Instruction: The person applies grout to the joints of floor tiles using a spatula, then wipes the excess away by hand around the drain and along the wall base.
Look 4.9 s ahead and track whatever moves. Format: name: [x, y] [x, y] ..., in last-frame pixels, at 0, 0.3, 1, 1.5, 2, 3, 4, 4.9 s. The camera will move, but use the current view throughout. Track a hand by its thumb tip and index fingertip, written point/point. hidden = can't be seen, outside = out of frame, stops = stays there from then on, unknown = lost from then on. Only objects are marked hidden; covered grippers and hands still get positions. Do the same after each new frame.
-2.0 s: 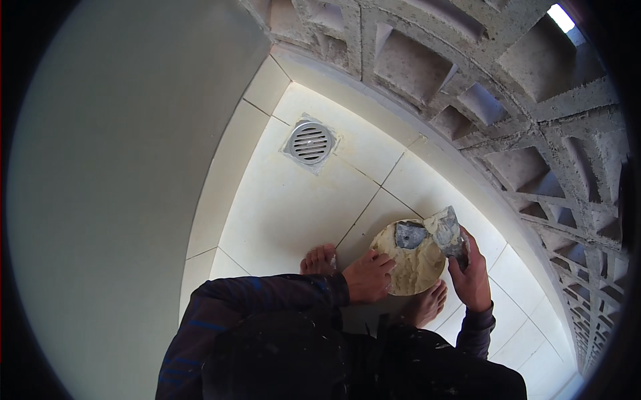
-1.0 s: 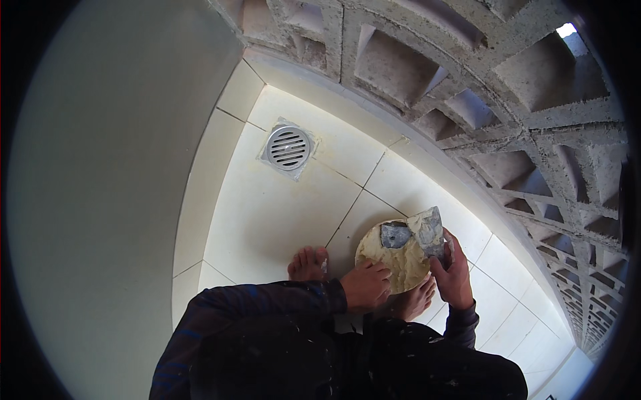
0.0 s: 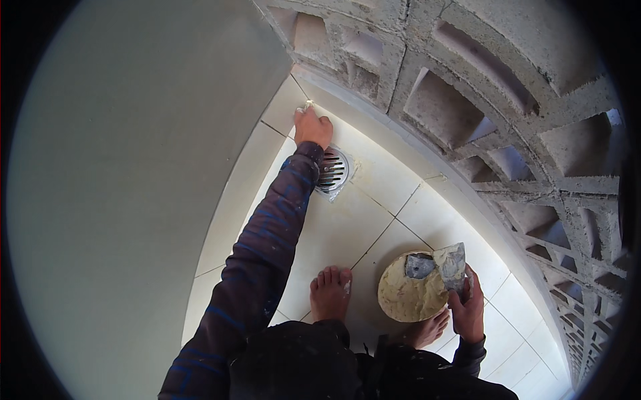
left hand: [321, 118]/[311, 109] [323, 123]/[312, 114] [309, 126]/[307, 112] [308, 128]/[303, 111] [307, 125]/[304, 116] [309, 120]/[308, 112] [314, 125]/[311, 105] [314, 144]/[315, 124]

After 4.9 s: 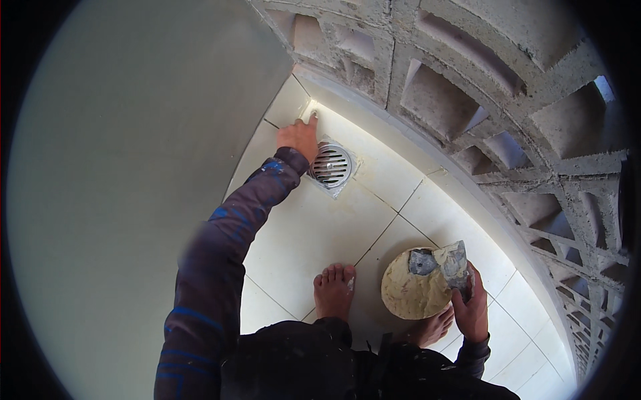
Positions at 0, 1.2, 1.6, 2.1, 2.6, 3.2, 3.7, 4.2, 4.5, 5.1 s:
metal putty knife: hidden [459, 267] [448, 259] [450, 259] [419, 254] [465, 272] [489, 288] [457, 297] [442, 288] [444, 289]
left hand: [309, 136]/[310, 117] [296, 154]/[292, 133] [309, 122]/[299, 100] [311, 120]/[305, 104] [297, 153]/[332, 142] [382, 217]/[421, 217] [447, 269]/[463, 248] [407, 278]/[419, 256] [400, 285]/[401, 262] [394, 280]/[396, 263]

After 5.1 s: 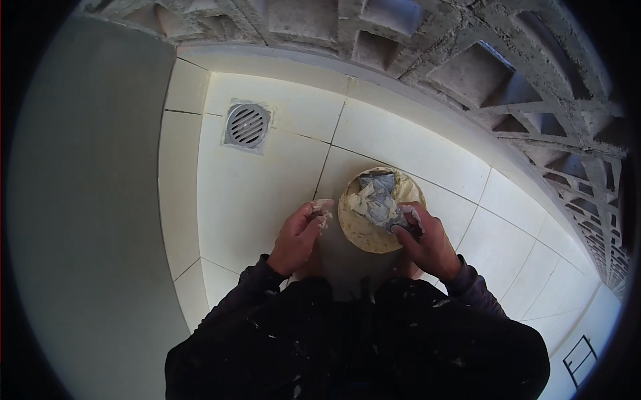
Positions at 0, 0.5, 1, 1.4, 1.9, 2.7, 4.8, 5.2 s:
metal putty knife: [389, 213] [351, 215] [341, 208] [337, 213] [327, 182] [323, 162] [333, 174] [329, 174]
left hand: [321, 220]/[321, 200] [264, 197]/[302, 196] [268, 189]/[286, 198] [179, 151]/[194, 140] [168, 83]/[174, 80] [173, 79]/[174, 80] [165, 77]/[156, 70] [163, 79]/[153, 68]
right hand: [396, 233]/[396, 208] [377, 240]/[355, 223] [366, 232]/[346, 215] [359, 230]/[338, 218] [355, 205]/[334, 184] [347, 185]/[325, 162] [356, 196]/[335, 175] [352, 196]/[332, 173]

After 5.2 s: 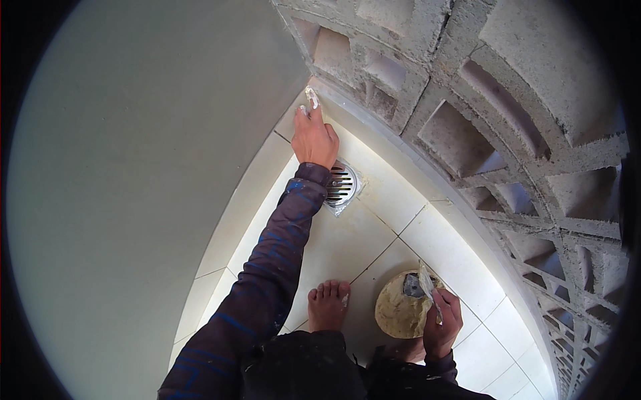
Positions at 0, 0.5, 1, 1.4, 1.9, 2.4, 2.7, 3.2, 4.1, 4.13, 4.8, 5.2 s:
left hand: [323, 125]/[317, 105] [325, 128]/[316, 105] [319, 132]/[318, 123] [318, 115]/[315, 121] [316, 106]/[312, 105] [332, 125]/[323, 109] [325, 126]/[316, 107] [323, 124]/[315, 104] [323, 121]/[314, 106] [322, 121]/[313, 106] [330, 133]/[323, 113] [331, 137]/[324, 115]

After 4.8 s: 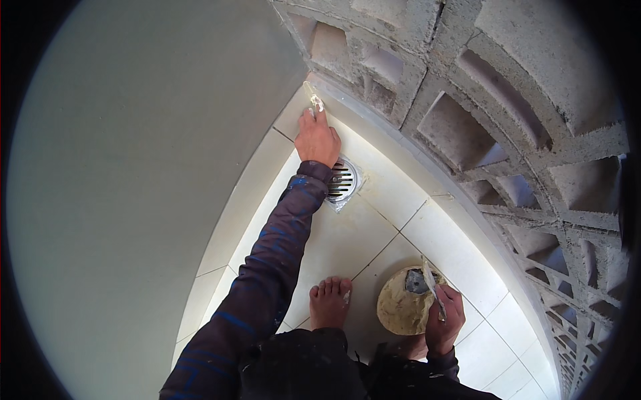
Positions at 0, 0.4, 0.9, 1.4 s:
left hand: [327, 127]/[320, 107] [328, 131]/[321, 109] [311, 111]/[310, 115] [320, 125]/[320, 114]

